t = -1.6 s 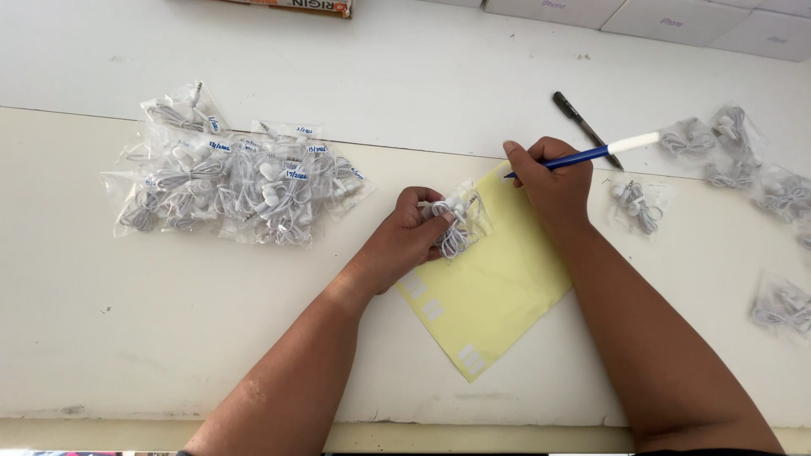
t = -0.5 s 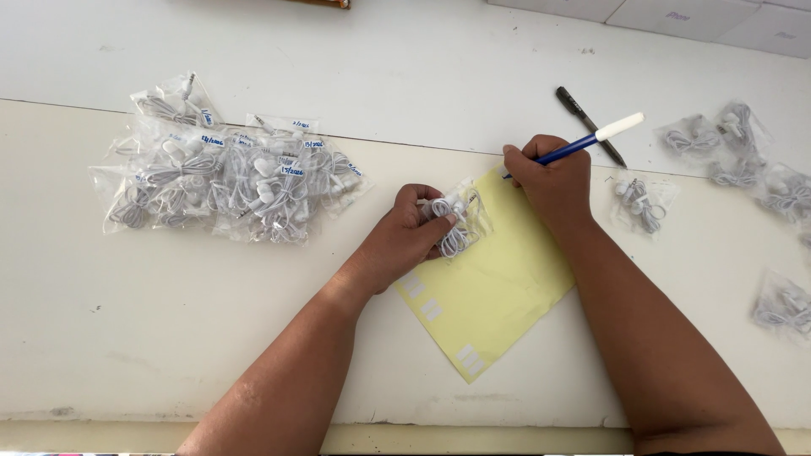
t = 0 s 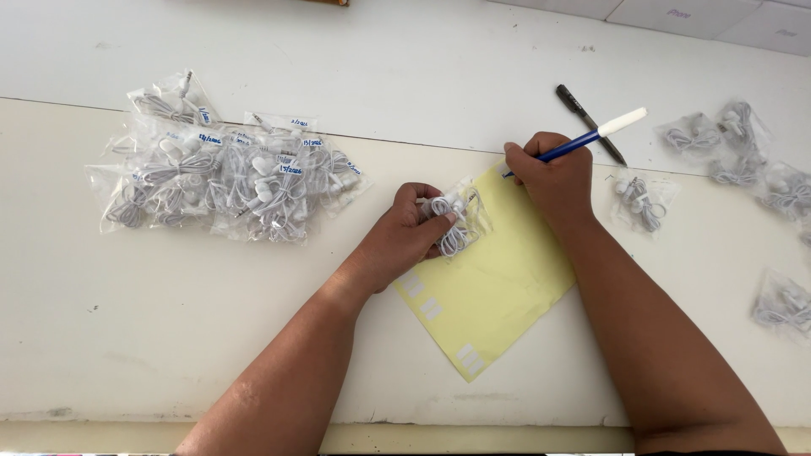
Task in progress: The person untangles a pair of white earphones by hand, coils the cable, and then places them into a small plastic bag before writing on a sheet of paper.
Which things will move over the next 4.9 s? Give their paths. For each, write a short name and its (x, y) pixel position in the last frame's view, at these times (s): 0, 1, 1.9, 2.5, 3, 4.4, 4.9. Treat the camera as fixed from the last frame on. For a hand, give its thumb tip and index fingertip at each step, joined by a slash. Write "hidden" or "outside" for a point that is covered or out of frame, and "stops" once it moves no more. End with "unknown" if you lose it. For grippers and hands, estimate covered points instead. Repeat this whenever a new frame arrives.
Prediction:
blue pen with white cap: (575, 144) (582, 142) (584, 141) (590, 146) (577, 142) (578, 138) (552, 146)
bagged white earphones: (457, 218) (455, 219) (453, 222) (453, 221) (452, 221) (459, 192) (444, 184)
left hand: (451, 217)/(441, 198) (450, 218)/(440, 198) (448, 215)/(438, 199) (445, 215)/(435, 198) (447, 216)/(436, 199) (446, 198)/(442, 167) (438, 195)/(432, 159)
right hand: (510, 149)/(519, 173) (517, 145)/(527, 170) (516, 147)/(524, 170) (523, 146)/(530, 171) (518, 148)/(526, 173) (560, 157)/(584, 147) (548, 174)/(557, 163)

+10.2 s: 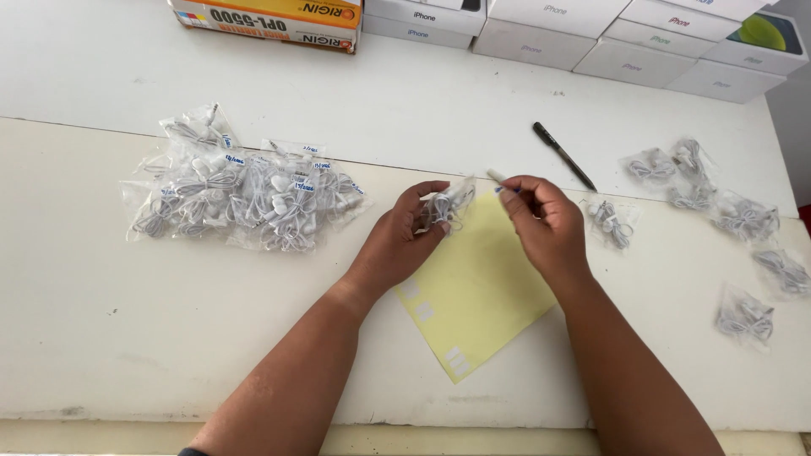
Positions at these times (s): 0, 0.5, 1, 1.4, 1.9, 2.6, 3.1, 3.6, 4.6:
yellow sticker sheet: (476, 281) (476, 281) (476, 281) (476, 281) (476, 281) (476, 281) (476, 281) (476, 281) (462, 251)
bagged white earphones: (447, 206) (458, 213) (463, 213) (463, 205) (447, 198) (227, 205) (240, 243) (230, 284) (230, 284)
small white label sticker: (499, 190) (481, 197) (483, 197) hidden hidden hidden hidden hidden (260, 276)
left hand: (444, 230)/(441, 186) (449, 239)/(454, 198) (454, 230)/(453, 188) (444, 215)/(439, 191) (422, 193)/(424, 176) (210, 220)/(209, 184) (208, 252)/(209, 216) (421, 250)/(433, 221) (431, 228)/(452, 217)
right hand: (509, 195)/(507, 187) (482, 206)/(490, 203) (491, 210)/(503, 169) (484, 224)/(495, 172) (474, 197)/(476, 176) (252, 193)/(240, 178) (265, 219)/(251, 210) (462, 212)/(454, 201) (533, 202)/(530, 186)

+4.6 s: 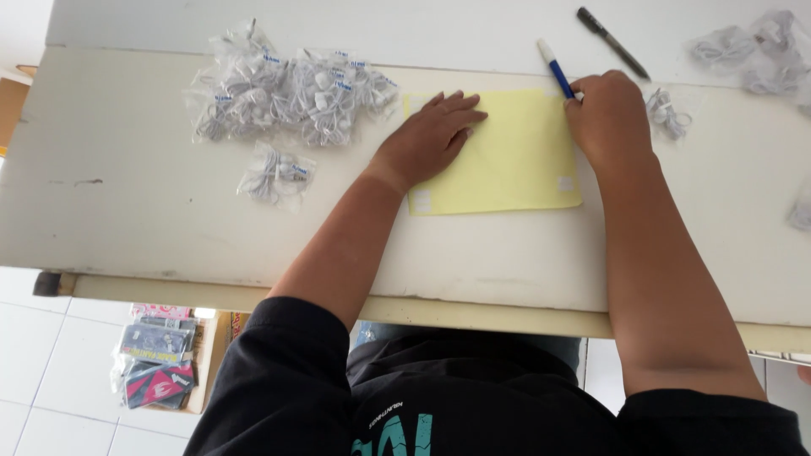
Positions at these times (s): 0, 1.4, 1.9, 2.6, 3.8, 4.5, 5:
yellow sticker sheet: (494, 152) (512, 137) stops
white coiled earphones: (667, 114) (667, 114) (667, 102) (476, 76) (512, 85) (517, 105) (522, 84)
small clear plastic bag: (667, 114) (667, 114) (666, 106) (480, 73) (511, 90) (521, 106) (520, 80)
left hand: (462, 129)/(484, 117) (647, 126)/(665, 73) (646, 115)/(651, 54) (463, 77)/(463, 60) (488, 88)/(485, 81) (503, 111)/(504, 84) (543, 129)/(529, 70)
right hand: (575, 100)/(573, 86) (692, 119)/(731, 89) (683, 114)/(746, 57) (513, 126)/(516, 102) (538, 113)/(538, 99) (560, 90)/(566, 58) (547, 106)/(544, 107)

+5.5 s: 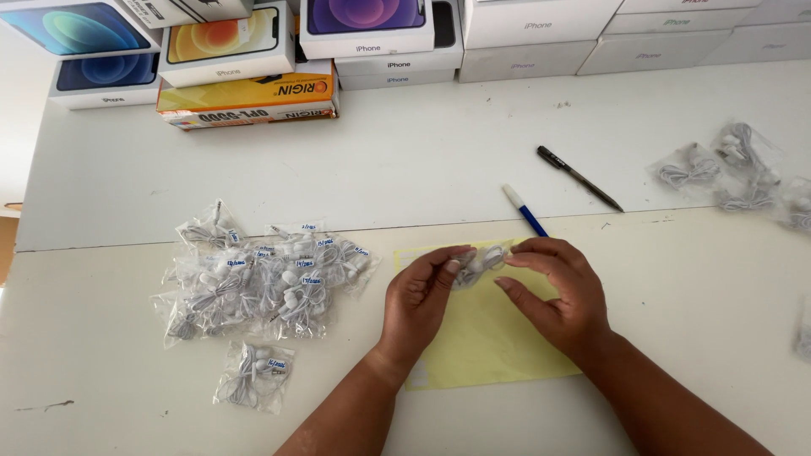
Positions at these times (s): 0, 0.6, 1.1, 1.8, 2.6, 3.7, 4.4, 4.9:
white coiled earphones: (482, 265) (498, 286) (506, 239) (482, 267) (470, 253) (509, 250) (486, 267) (472, 268)
small clear plastic bag: (482, 265) (495, 289) (505, 235) (479, 270) (475, 255) (466, 255) (451, 247) (451, 247)
left hand: (455, 262)/(465, 247) (478, 281)/(476, 273) (481, 291)/(441, 231) (483, 289)/(457, 238) (453, 261)/(436, 230) (437, 252)/(417, 224) (488, 291)/(485, 264) (476, 285)/(463, 279)
right hand: (503, 282)/(509, 259) (504, 298)/(513, 250) (531, 251)/(541, 218) (501, 278)/(505, 276) (508, 277)/(514, 251) (538, 252)/(540, 242) (498, 306)/(509, 298) (506, 296)/(512, 290)

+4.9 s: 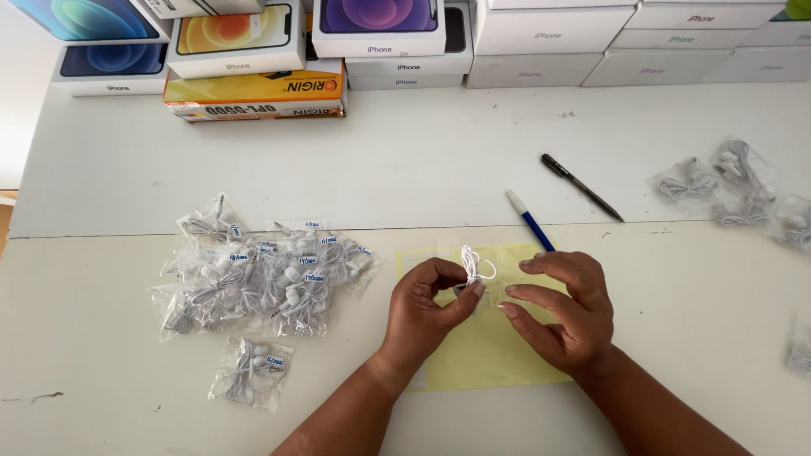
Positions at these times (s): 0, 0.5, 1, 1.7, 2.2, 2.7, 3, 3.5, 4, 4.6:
white coiled earphones: (474, 271) (493, 279) (500, 287) (467, 272) (494, 291) (488, 292) (483, 289) (487, 292) (495, 295) (502, 291)
left hand: (478, 288)/(464, 282) (490, 298)/(488, 290) (490, 303)/(489, 301) (462, 283)/(463, 271) (491, 293)/(484, 262) (487, 292)/(478, 288) (476, 287)/(471, 287) (479, 287)/(473, 281) (452, 290)/(463, 257) (475, 289)/(485, 266)
right hand: (508, 300)/(515, 293) (520, 295)/(514, 285) (507, 294)/(504, 296) (523, 281)/(521, 290) (511, 287)/(510, 289) (502, 295)/(498, 302) (491, 302)/(487, 309) (499, 290)/(501, 295) (544, 260)/(547, 260) (513, 289)/(504, 279)

